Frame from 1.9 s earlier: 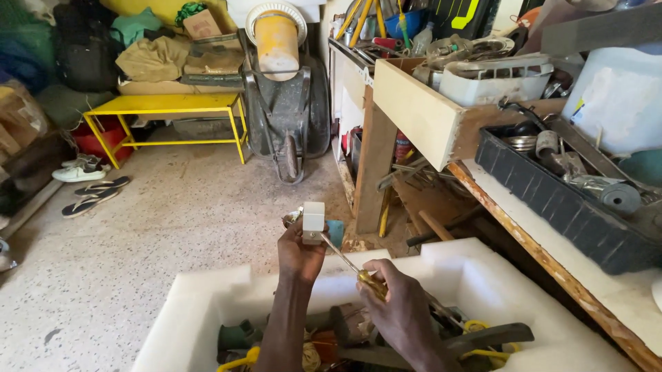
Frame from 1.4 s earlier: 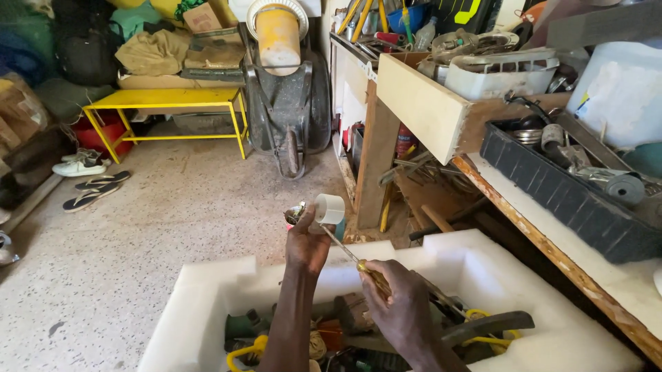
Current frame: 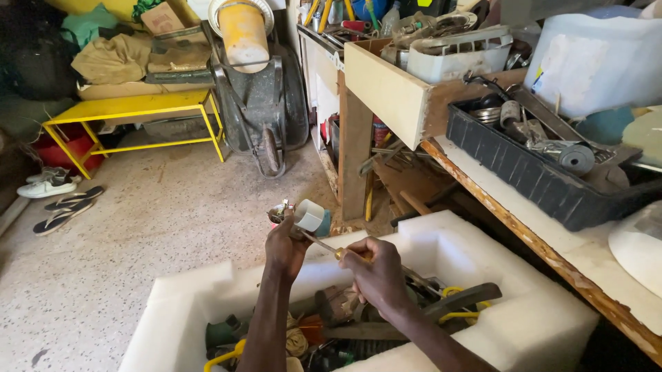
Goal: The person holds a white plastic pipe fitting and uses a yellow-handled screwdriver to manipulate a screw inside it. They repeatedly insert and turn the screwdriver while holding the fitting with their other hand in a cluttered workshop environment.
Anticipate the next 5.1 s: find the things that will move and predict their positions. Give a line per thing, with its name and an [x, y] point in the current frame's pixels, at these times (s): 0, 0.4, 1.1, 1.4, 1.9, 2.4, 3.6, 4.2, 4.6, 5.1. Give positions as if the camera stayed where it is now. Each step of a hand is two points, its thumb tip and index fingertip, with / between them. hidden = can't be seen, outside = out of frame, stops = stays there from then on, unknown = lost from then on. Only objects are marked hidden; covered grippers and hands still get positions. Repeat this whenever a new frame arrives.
white plastic pipe fitting: [307, 217] [294, 218] [294, 221] [291, 218] [291, 216] [286, 216] [290, 212] stops
yellow-handled screwdriver: [340, 253] [322, 229] [321, 219] [321, 215] [320, 207] [317, 211] [320, 212] [326, 212] stops
left hand: [292, 215]/[304, 213] [279, 214]/[290, 217] [284, 220]/[293, 207] [280, 218]/[297, 210] [280, 221]/[278, 216] [268, 223]/[278, 213] [269, 219]/[279, 210] [269, 219]/[269, 209] [269, 215]/[273, 207] [270, 215]/[277, 208]
right hand: [341, 257]/[343, 259] [324, 232]/[325, 229] [305, 202]/[319, 194] [307, 210]/[310, 203] [308, 210]/[320, 202] [317, 209]/[324, 203] [330, 209]/[332, 188] [332, 211]/[340, 190] [340, 215]/[340, 198] [338, 216]/[345, 197]

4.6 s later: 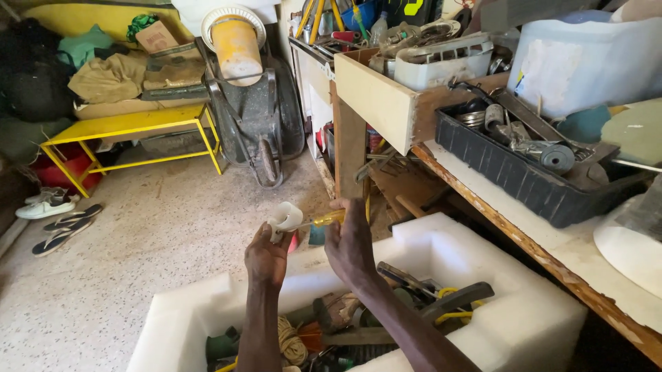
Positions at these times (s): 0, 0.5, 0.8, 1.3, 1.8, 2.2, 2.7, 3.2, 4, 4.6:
white plastic pipe fitting: [284, 220] [287, 218] [288, 219] [286, 221] [291, 219] [290, 221] [276, 220] [273, 225] stops
yellow-handled screwdriver: [320, 221] [321, 221] [320, 220] [323, 219] [317, 214] [317, 215] [289, 210] [295, 214] [297, 206] [294, 204]
right hand: [334, 221]/[333, 205] [332, 222]/[338, 204] [330, 215]/[338, 200] [327, 210]/[334, 204] [324, 216]/[329, 195] [326, 216]/[329, 199] [294, 184]/[295, 173] [297, 199]/[304, 181] [296, 192]/[307, 183] [294, 195]/[301, 181]

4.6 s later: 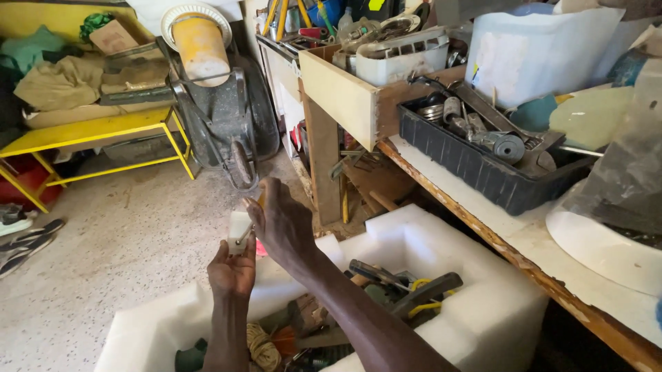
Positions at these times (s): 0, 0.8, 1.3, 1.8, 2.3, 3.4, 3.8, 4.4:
white plastic pipe fitting: [239, 231] [218, 242] [230, 236] stops
yellow-handled screwdriver: [255, 211] [232, 240] [243, 217] [246, 221] [251, 218] [259, 208] [259, 211] [256, 214]
left hand: [223, 242]/[233, 232] [209, 249]/[219, 235] [213, 244]/[223, 235] stops
right hand: [255, 202]/[262, 187] [235, 203]/[239, 198] [247, 200]/[244, 175] [255, 196]/[260, 191] [259, 196]/[265, 189] [264, 197]/[275, 178] [261, 199]/[266, 182] [264, 203]/[271, 178]

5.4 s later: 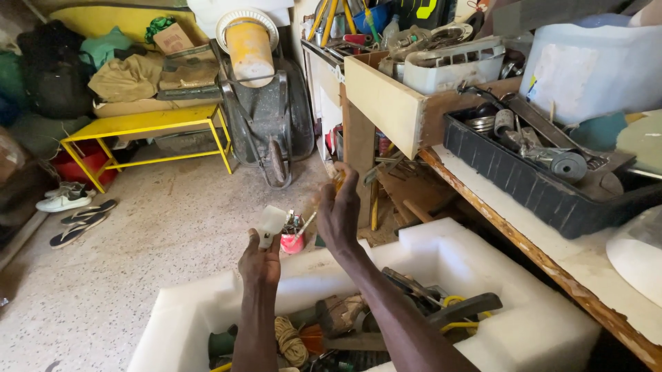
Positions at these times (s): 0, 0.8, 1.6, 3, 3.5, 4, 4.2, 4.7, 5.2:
white plastic pipe fitting: [271, 224] [292, 208] [286, 209] [295, 197] [305, 206] [303, 200] [283, 211] [287, 213] [297, 207]
yellow-handled screwdriver: [322, 204] [328, 270] [332, 259] hidden [350, 267] [327, 229] [315, 209] [310, 214] [321, 205]
left hand: [251, 234]/[260, 231] [284, 222]/[287, 216] [277, 224]/[278, 219] [281, 219]/[281, 207] [298, 223]/[300, 212] [296, 213]/[285, 202] [272, 220]/[276, 209] [273, 222]/[280, 209] [284, 219]/[297, 206]
right hand: [327, 188]/[331, 166] [290, 221]/[294, 228] [301, 223]/[302, 230] [316, 204]/[322, 219] [312, 208]/[320, 225] [315, 206]/[320, 224] [298, 201]/[302, 222] [293, 217]/[293, 215] [300, 206]/[301, 205]

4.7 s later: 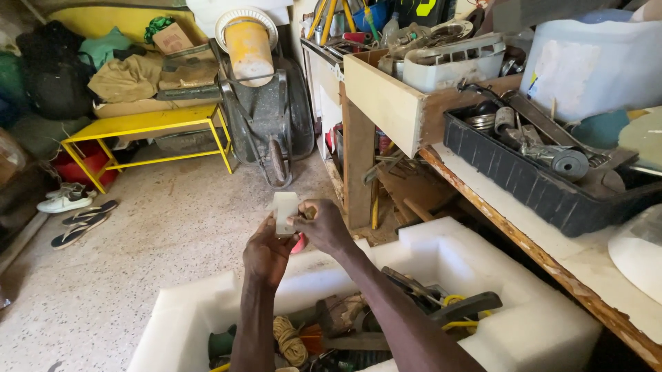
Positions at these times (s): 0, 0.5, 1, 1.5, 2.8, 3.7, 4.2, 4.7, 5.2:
white plastic pipe fitting: [286, 213] [296, 207] [297, 208] [292, 210] [284, 204] [287, 202] [291, 200] [287, 200] [293, 199]
yellow-handled screwdriver: [309, 214] [320, 204] [336, 252] [315, 210] [304, 217] [324, 257] [318, 213] [322, 267] [328, 268]
left hand: [272, 222]/[279, 209] [283, 219]/[296, 205] [284, 220]/[297, 206] [285, 223]/[293, 212] [289, 227]/[286, 205] [279, 219]/[281, 198] [280, 216]/[279, 199] stops
right hand: [292, 217]/[292, 214] [298, 206]/[300, 204] [300, 205]/[300, 208] [293, 216]/[297, 219] [284, 215]/[287, 224] [297, 206]/[298, 216] [300, 208]/[302, 207] [294, 214]/[293, 206] [302, 207]/[300, 209]

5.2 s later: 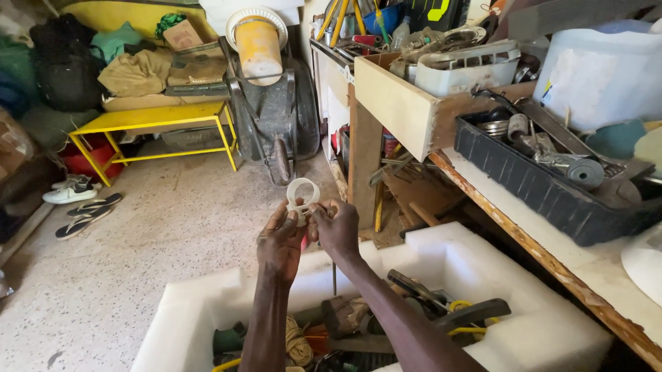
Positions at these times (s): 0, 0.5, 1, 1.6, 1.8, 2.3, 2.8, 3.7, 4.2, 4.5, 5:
white plastic pipe fitting: [302, 197] [306, 198] [295, 200] [281, 214] [275, 218] [273, 214] [277, 212] [278, 221] [293, 218] [309, 219] [283, 220]
yellow-handled screwdriver: [334, 268] [335, 264] [344, 272] [327, 224] [321, 224] [310, 213] [309, 209] [300, 215] [308, 211] [317, 210] [300, 202]
left hand: [293, 212]/[289, 198] [297, 212]/[292, 198] [282, 214]/[286, 205] [261, 226]/[270, 220] [257, 228]/[270, 226] [259, 224]/[265, 221] [264, 225]/[261, 215] [273, 235]/[264, 223] [288, 232]/[282, 219] [307, 235]/[302, 219] [284, 235]/[278, 224]
right hand: [311, 206]/[309, 208] [308, 216]/[302, 217] [302, 221]/[293, 215] [329, 191]/[330, 184] [329, 184]/[333, 184] [321, 195]/[326, 189] [318, 200]/[321, 194] [306, 209]/[307, 201] [307, 200]/[310, 188] [320, 206]/[316, 174] [289, 198]/[305, 195]

